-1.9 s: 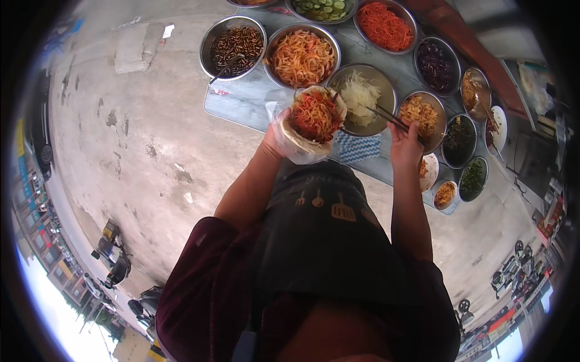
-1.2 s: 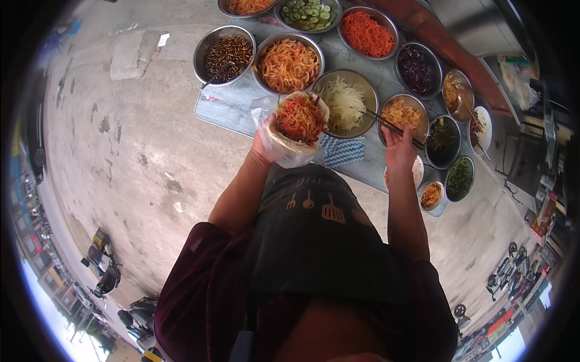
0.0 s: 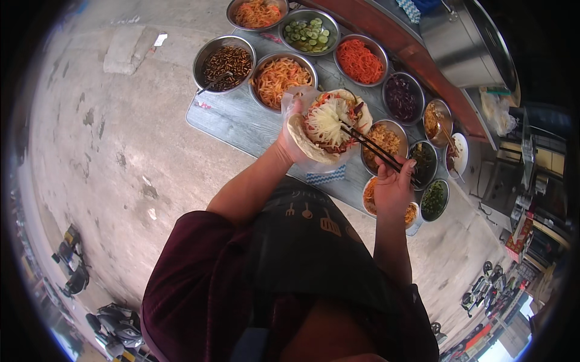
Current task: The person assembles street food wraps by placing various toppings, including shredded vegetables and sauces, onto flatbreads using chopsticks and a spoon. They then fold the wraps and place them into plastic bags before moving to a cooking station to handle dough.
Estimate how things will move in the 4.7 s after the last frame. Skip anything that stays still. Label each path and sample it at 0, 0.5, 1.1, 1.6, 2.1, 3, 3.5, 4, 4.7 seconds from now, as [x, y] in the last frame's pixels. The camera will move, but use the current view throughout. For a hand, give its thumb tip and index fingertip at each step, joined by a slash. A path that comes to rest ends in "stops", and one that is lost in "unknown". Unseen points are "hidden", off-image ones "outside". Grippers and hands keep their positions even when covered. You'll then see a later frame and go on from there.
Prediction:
stuffed flatbread in a clear plastic bag: [328, 127] [324, 132] [298, 135] [305, 172] [324, 207] [327, 211] [322, 212] [326, 215] [331, 208]
pair of black chopsticks: [379, 151] [376, 149] [383, 146] [327, 142] stops
spoon coated in orange sauce: hidden hidden hidden [385, 208] [392, 202] [406, 213] [406, 213] [406, 213] [385, 200]
left hand: [293, 96]/[339, 103] [289, 104]/[329, 108] [254, 121]/[305, 111] [281, 135]/[314, 155] [319, 182]/[332, 195] [318, 190]/[332, 200] [313, 191]/[327, 199] [319, 194]/[333, 202] [323, 188]/[337, 195]
right hand: [415, 164]/[399, 157] [418, 161]/[401, 154] [406, 151]/[392, 145] [358, 210]/[362, 205] [392, 210]/[391, 206] [367, 201]/[369, 196] [429, 250]/[429, 252] [438, 224]/[439, 220] [384, 210]/[384, 212]

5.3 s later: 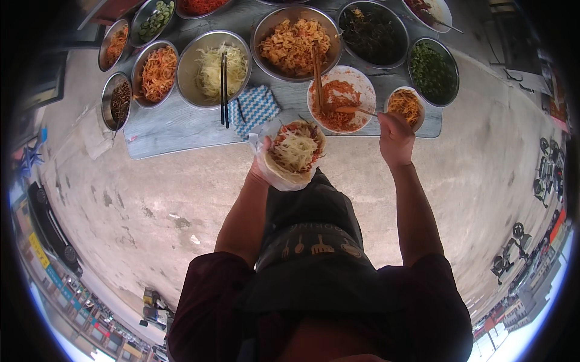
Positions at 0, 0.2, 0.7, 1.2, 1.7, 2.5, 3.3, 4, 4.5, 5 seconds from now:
stuffed flatbread in a clear plastic bag: [293, 152] [295, 151] [295, 148] [297, 146] [297, 145] [296, 147] [286, 136] [264, 110] [162, 146] [134, 184]
spoon coated in orange sauce: [355, 110] [368, 106] [333, 127] [324, 148] [366, 98] [342, 130] hidden hidden [347, 121] [347, 121]
left hand: [264, 136]/[297, 135] [266, 134]/[298, 134] [267, 132]/[298, 131] [270, 130]/[302, 129] [270, 130]/[302, 129] [269, 130]/[301, 131] [201, 152]/[278, 99] [227, 161]/[255, 100] [125, 168]/[136, 128] [125, 198]/[129, 175]
right hand: [384, 120]/[381, 114] [391, 128]/[389, 123] [349, 132]/[348, 132] [350, 168]/[350, 164] [384, 119]/[383, 115] [371, 153]/[371, 147] [347, 156]/[330, 127] [312, 156]/[308, 106] [209, 119]/[207, 98] [123, 138]/[120, 126]

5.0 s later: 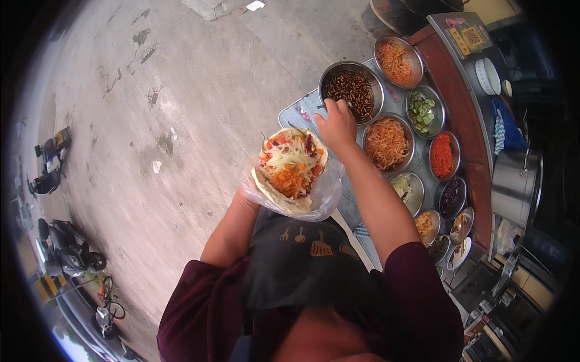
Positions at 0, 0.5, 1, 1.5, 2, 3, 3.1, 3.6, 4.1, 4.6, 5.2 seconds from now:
stuffed flatbread in a clear plastic bag: [291, 169] [290, 131] [301, 130] [299, 126] [311, 112] [345, 110] [356, 118] [398, 249] [387, 337] [402, 348] [425, 352]
metal spoon with brown sauce: [328, 107] [370, 100] [358, 116] [354, 122] [376, 107] hidden hidden [369, 107] [369, 107] hidden hidden
left hand: [268, 163]/[286, 146] [260, 120]/[284, 114] [262, 117]/[291, 116] [259, 110]/[293, 114] [280, 91]/[309, 100] [315, 85]/[340, 95] [328, 89]/[353, 99] [390, 224]/[405, 228] [381, 325]/[393, 321] [403, 341]/[405, 340] [419, 347]/[430, 339]
right hand: [318, 116]/[328, 106] [377, 106]/[379, 101] [365, 130]/[364, 125] [371, 131]/[365, 130] [405, 124]/[396, 119] [391, 138]/[404, 127] [403, 153]/[421, 134] [420, 295]/[420, 295] [411, 356]/[415, 357] [417, 343]/[425, 333] [444, 353]/[446, 350]

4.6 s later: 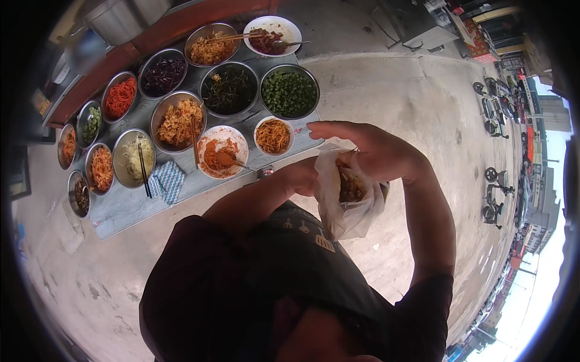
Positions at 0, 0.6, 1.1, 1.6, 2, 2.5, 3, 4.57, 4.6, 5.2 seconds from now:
stuffed flatbread in a clear plastic bag: [348, 190] [426, 118] [461, 92] [444, 34] [407, 9] outside outside outside outside outside
left hand: [328, 185]/[357, 164] [393, 136]/[401, 101] [437, 106]/[438, 80] [432, 54]/[411, 23] [403, 23]/outside outside outside outside outside outside
right hand: [345, 156]/[317, 137] [441, 80]/[434, 73] [460, 69]/[461, 68] [464, 13]/outside [401, 8]/[386, 5] outside outside outside outside outside

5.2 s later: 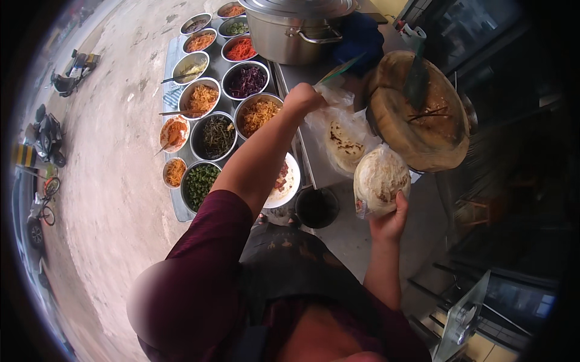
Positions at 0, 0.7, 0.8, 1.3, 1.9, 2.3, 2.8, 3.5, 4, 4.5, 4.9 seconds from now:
stuffed flatbread in a clear plastic bag: [381, 181] [389, 186] [393, 182] [326, 84] [323, 75] [336, 76] [313, 81] stops
split plain flatbread in a clear plastic bag: [330, 98] [355, 143] [354, 144] [308, 178] [230, 209] [205, 197] [220, 216] [176, 247] [154, 215] [151, 211] [183, 238]
left hand: [327, 107]/[313, 101] [346, 155]/[358, 130] [343, 146]/[356, 129] [300, 190]/[308, 175] [224, 228]/[219, 212] [201, 208]/[198, 194] [191, 211]/[192, 200] [183, 273]/[179, 223] [161, 235]/[145, 193] [152, 234]/[168, 195] [153, 254]/[185, 222]
right hand: [402, 194]/[391, 175] [410, 200]/[398, 177] [414, 195]/[402, 171] [355, 78]/[334, 70] [330, 66]/[327, 76] [340, 67]/[355, 66] [224, 223]/[225, 209] [194, 272]/[188, 258] [152, 214]/[160, 204] [146, 196]/[152, 179] [181, 216]/[184, 218]

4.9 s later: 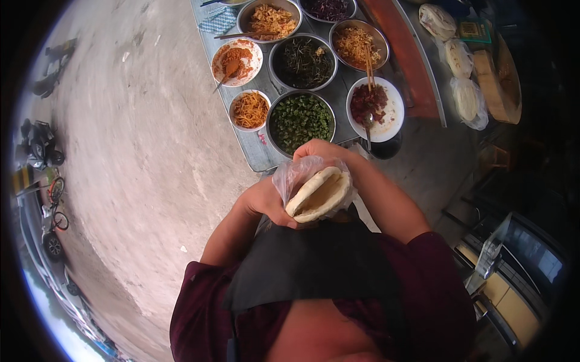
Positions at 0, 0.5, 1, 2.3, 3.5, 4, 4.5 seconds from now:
split plain flatbread in a clear plastic bag: [318, 194] [321, 146] [356, 150] [346, 122] [301, 147] [281, 148] [282, 140]
metal spoon with red chili sauce: [368, 129] [373, 126] [396, 112] [400, 114] [346, 117] [319, 131] [317, 139]
left hand: [292, 231]/[323, 171] [329, 172]/[311, 123] [357, 180]/[348, 125] [356, 146]/[341, 106] [314, 173]/[288, 138] [294, 165]/[275, 141] [294, 160]/[281, 134]
right hand: [293, 164]/[294, 166] [377, 138]/[374, 140] [406, 128]/[404, 124] [408, 130]/[408, 126] [368, 132]/[367, 125] [330, 135]/[327, 131] [338, 153]/[337, 143]

